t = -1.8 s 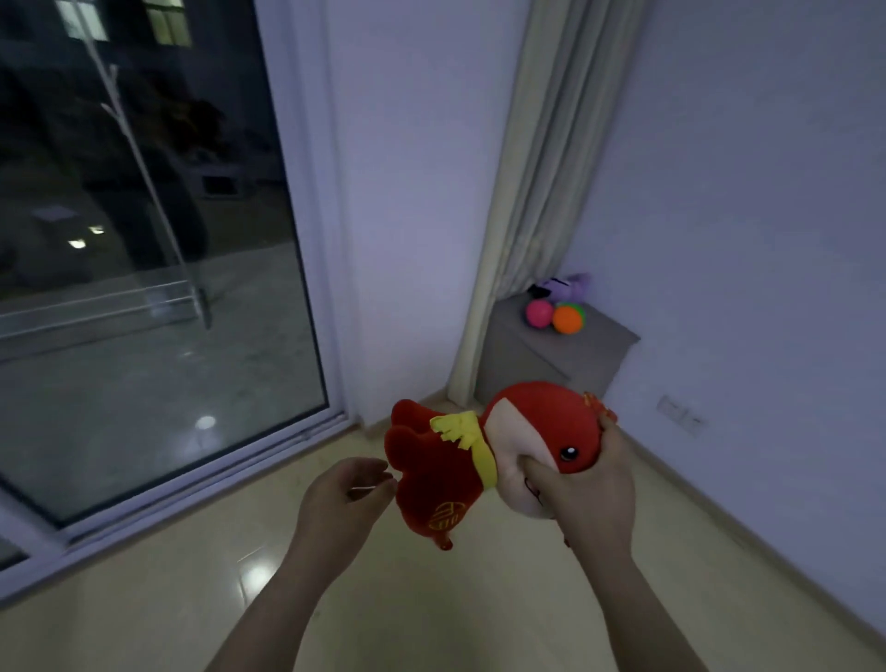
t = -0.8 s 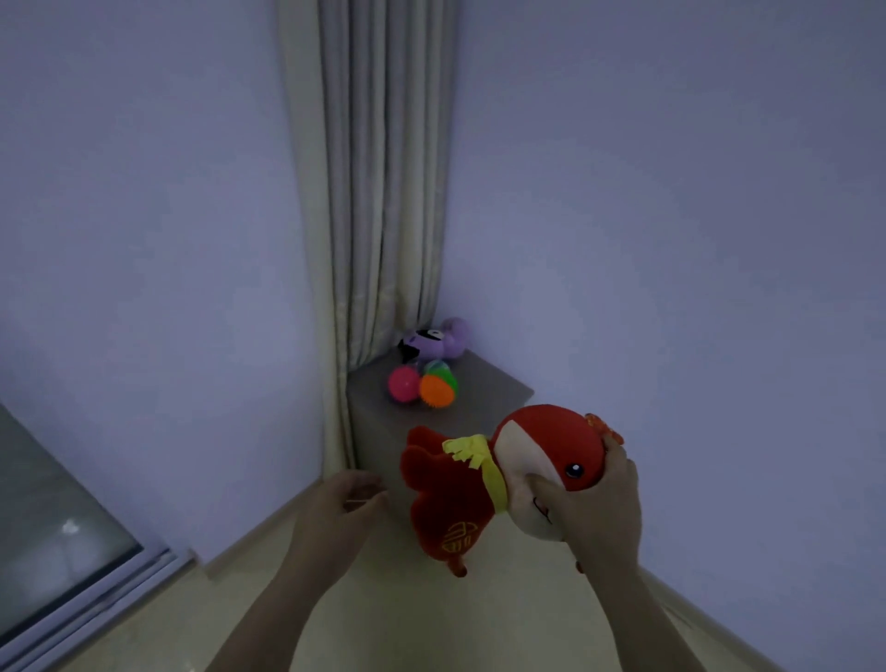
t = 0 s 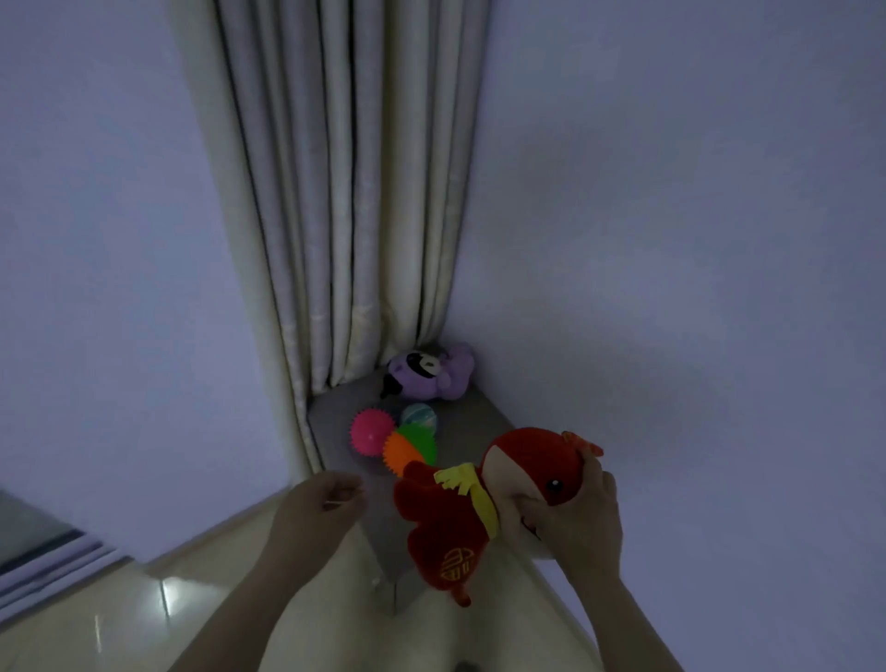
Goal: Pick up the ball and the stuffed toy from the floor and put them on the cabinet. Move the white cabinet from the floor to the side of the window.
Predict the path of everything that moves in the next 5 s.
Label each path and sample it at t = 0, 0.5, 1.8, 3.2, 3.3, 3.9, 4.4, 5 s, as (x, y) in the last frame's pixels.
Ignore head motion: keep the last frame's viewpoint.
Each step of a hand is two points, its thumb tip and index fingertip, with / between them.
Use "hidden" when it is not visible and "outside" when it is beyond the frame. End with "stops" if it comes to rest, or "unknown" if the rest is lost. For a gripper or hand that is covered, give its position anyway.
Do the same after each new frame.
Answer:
red plush toy with yellow scarf: (489, 504) (497, 467) (463, 445) hidden hidden hidden hidden hidden
left hand: (363, 496)/(363, 485) (409, 464)/(405, 457) (386, 437)/(385, 432) unknown
right hand: (517, 494)/(577, 446) (512, 450)/(543, 404) (464, 426)/(472, 406) outside unknown

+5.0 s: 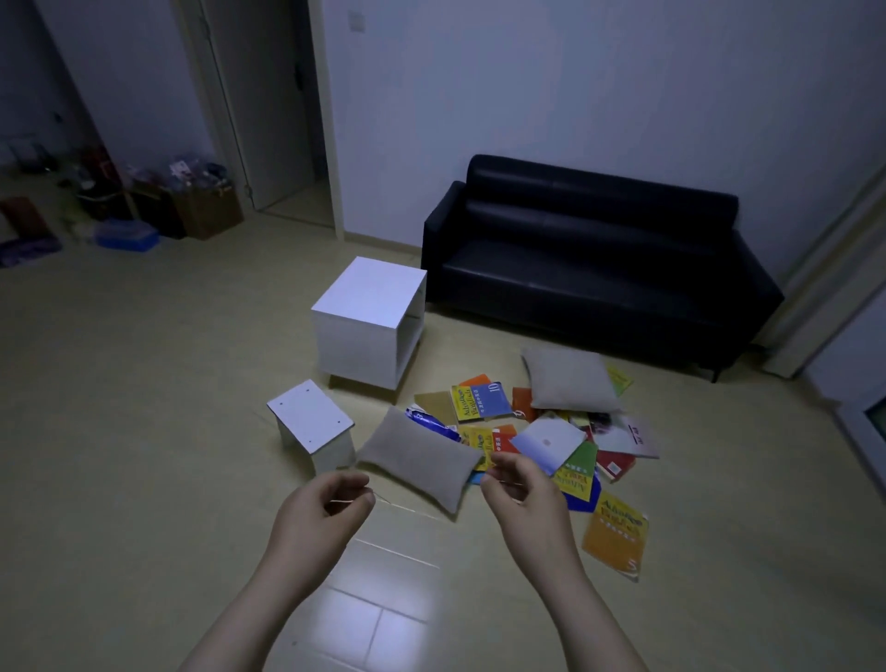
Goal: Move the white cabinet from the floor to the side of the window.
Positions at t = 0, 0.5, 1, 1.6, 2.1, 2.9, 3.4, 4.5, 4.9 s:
left hand: (371, 494)/(372, 482) (295, 338)/(298, 331) (231, 261)/(234, 256) (191, 213)/(193, 207) (229, 175)/(232, 176) (284, 180)/(287, 177) (325, 201)/(328, 200) (346, 264)/(341, 258) (354, 268)/(342, 279)
right hand: (483, 476)/(486, 455) (382, 331)/(385, 318) (306, 256)/(311, 249) (251, 217)/(258, 214) (276, 187)/(283, 185) (305, 195)/(313, 196) (361, 212)/(367, 214) (394, 278)/(406, 284) (394, 282)/(412, 287)

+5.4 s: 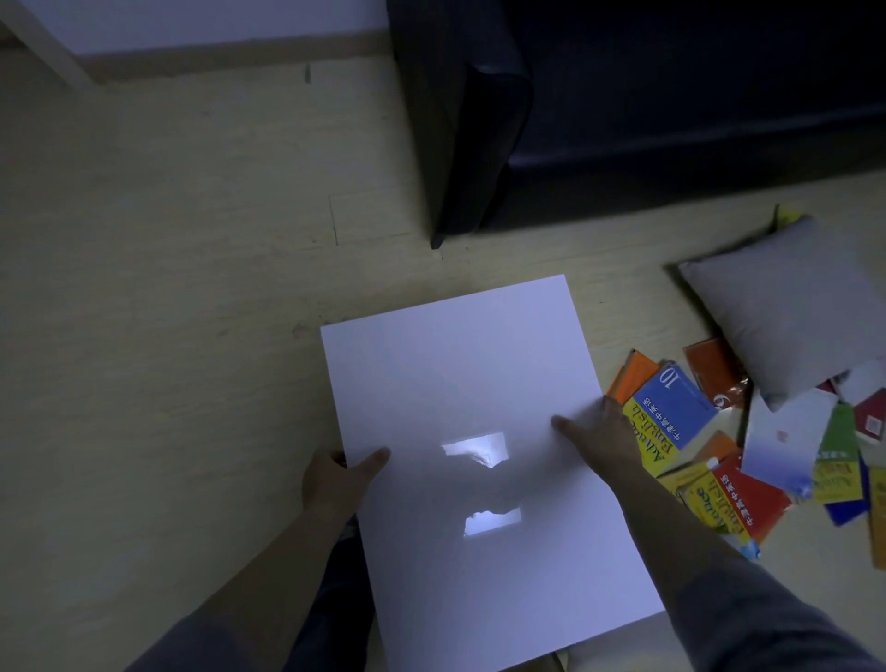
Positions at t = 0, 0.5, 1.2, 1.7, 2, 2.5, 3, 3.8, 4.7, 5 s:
white open-front cabinet: (483, 468) (483, 467) (489, 508) (563, 650) outside outside outside outside outside outside
left hand: (392, 449)/(360, 461) (405, 440)/(351, 459) (390, 465)/(331, 460) outside/(250, 658) outside/(341, 671) outside unknown
right hand: (555, 419)/(599, 401) (558, 416)/(602, 409) (629, 516)/(660, 525) outside outside unknown

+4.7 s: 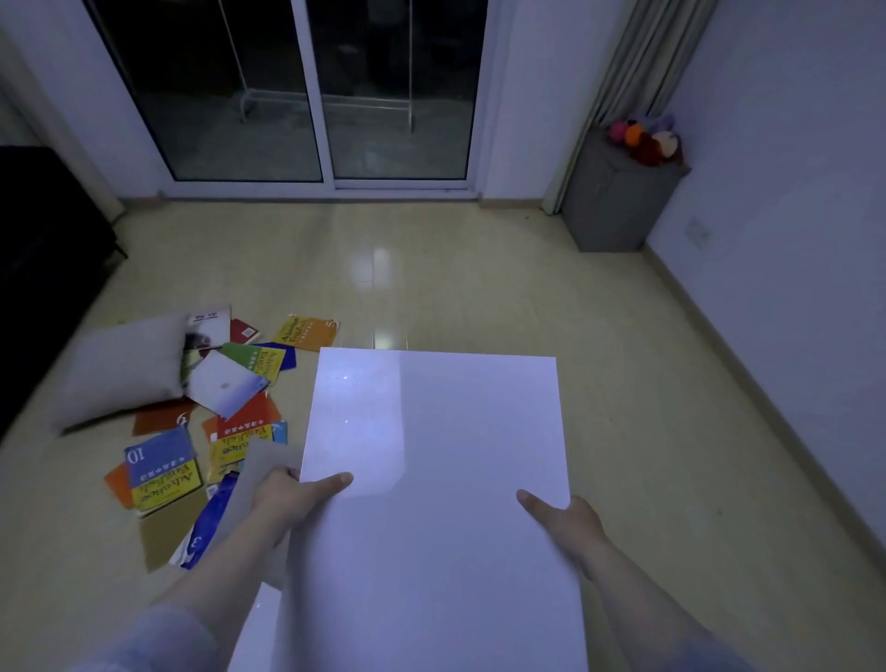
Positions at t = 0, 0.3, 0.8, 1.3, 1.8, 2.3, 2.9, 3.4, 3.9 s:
white open-front cabinet: (435, 506) (444, 417) (456, 304) (476, 247) (444, 203) (416, 162) (383, 126) (325, 106) (272, 96)
left hand: (351, 473)/(323, 480) (376, 384)/(345, 399) (400, 295)/(379, 308) (428, 224)/(402, 253) (404, 185)/(384, 207) (377, 160)/(363, 180) (346, 132)/(339, 138) (291, 112)/(284, 126) (237, 97)/(231, 112)
right hand: (513, 485)/(552, 490) (514, 404)/(554, 414) (510, 289)/(542, 319) (519, 235)/(544, 254) (480, 201)/(496, 222) (445, 148)/(461, 174) (404, 113)/(420, 132) (345, 84)/(362, 114) (293, 85)/(308, 101)

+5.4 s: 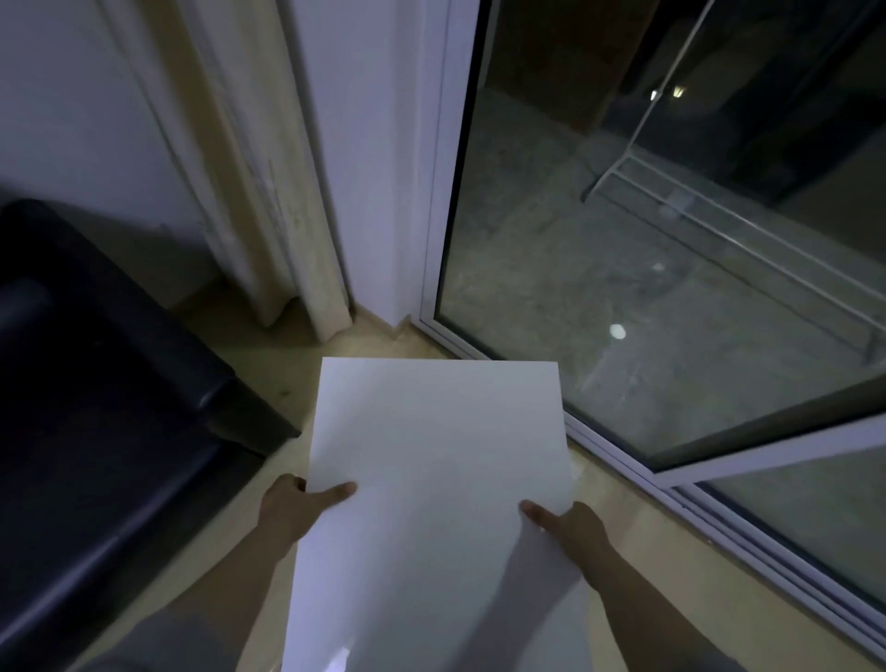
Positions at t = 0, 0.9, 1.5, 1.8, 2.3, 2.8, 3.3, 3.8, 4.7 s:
white open-front cabinet: (439, 510) (436, 443) (436, 421) (437, 423) (438, 419) (441, 437) (438, 437) (423, 423) (440, 449)
left hand: (357, 483)/(320, 491) (388, 410)/(366, 425) (391, 390)/(362, 395) (394, 388)/(365, 394) (410, 454)/(378, 436) (450, 521)/(411, 509) (440, 504)/(386, 497) (451, 494)/(408, 493) (470, 564)/(414, 513)
right hand: (520, 502)/(548, 522) (489, 429)/(505, 444) (486, 414)/(506, 430) (486, 413)/(506, 430) (477, 459)/(503, 439) (500, 523)/(497, 461) (484, 520)/(480, 464) (478, 456)/(465, 410) (489, 524)/(487, 458)

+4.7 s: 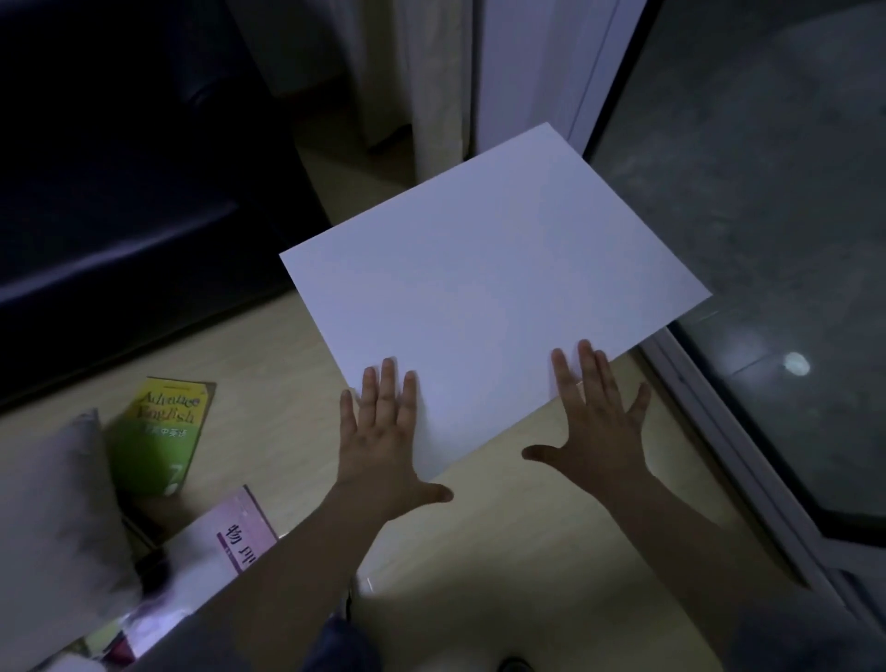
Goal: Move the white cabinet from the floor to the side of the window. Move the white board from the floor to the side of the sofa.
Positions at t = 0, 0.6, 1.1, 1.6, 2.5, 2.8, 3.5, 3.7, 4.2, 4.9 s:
white open-front cabinet: (487, 288) (476, 245) (461, 228) (496, 276) (521, 267) (528, 247) (513, 251) stops
left hand: (459, 486)/(404, 367) (391, 387)/(366, 286) (395, 339)/(376, 252) (416, 363)/(394, 279) (433, 256)/(422, 196) (436, 223)/(431, 164) (404, 256)/(401, 236) (407, 253)/(401, 228) unknown
right hand: (518, 450)/(562, 349) (481, 368)/(498, 272) (502, 339)/(523, 242) (479, 420)/(546, 322) (467, 350)/(508, 308) (463, 314)/(506, 273) (503, 305)/(535, 279) (528, 311)/(552, 295) unknown

